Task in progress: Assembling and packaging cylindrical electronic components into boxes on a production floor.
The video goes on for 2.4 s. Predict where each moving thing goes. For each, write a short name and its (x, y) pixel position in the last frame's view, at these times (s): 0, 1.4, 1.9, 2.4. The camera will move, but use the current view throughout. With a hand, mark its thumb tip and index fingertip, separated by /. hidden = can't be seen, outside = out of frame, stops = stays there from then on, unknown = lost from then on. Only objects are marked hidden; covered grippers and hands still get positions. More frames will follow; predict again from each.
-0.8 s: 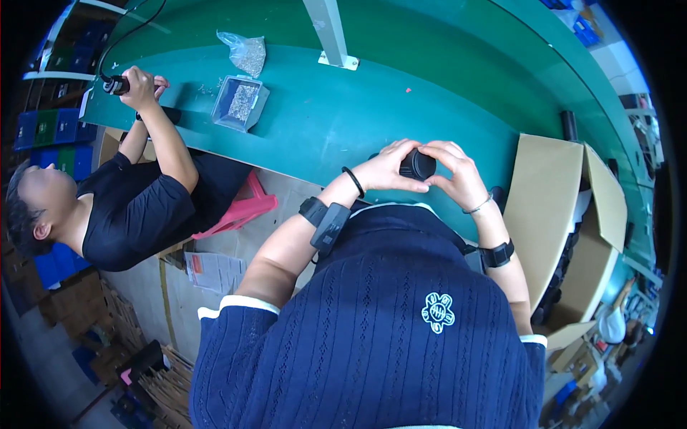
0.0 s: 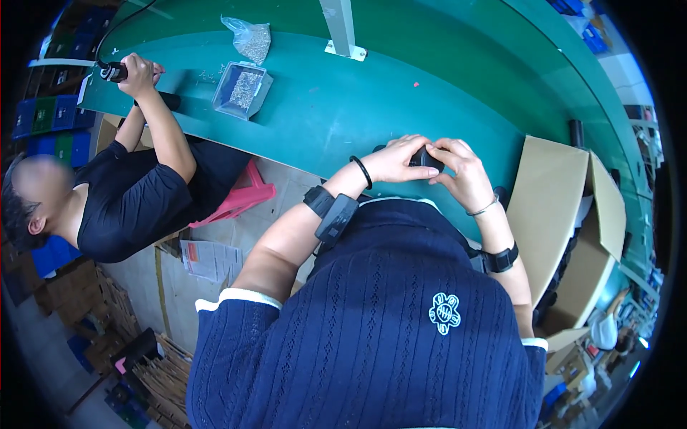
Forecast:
black cylindrical component with end cap: (424, 160) (404, 146) (401, 134) (409, 133)
left hand: (435, 176)/(432, 151) (414, 162)/(409, 122) (407, 142)/(401, 114) (414, 153)/(406, 107)
right hand: (435, 181)/(431, 149) (408, 143)/(399, 133) (413, 126)/(402, 118) (419, 127)/(412, 114)

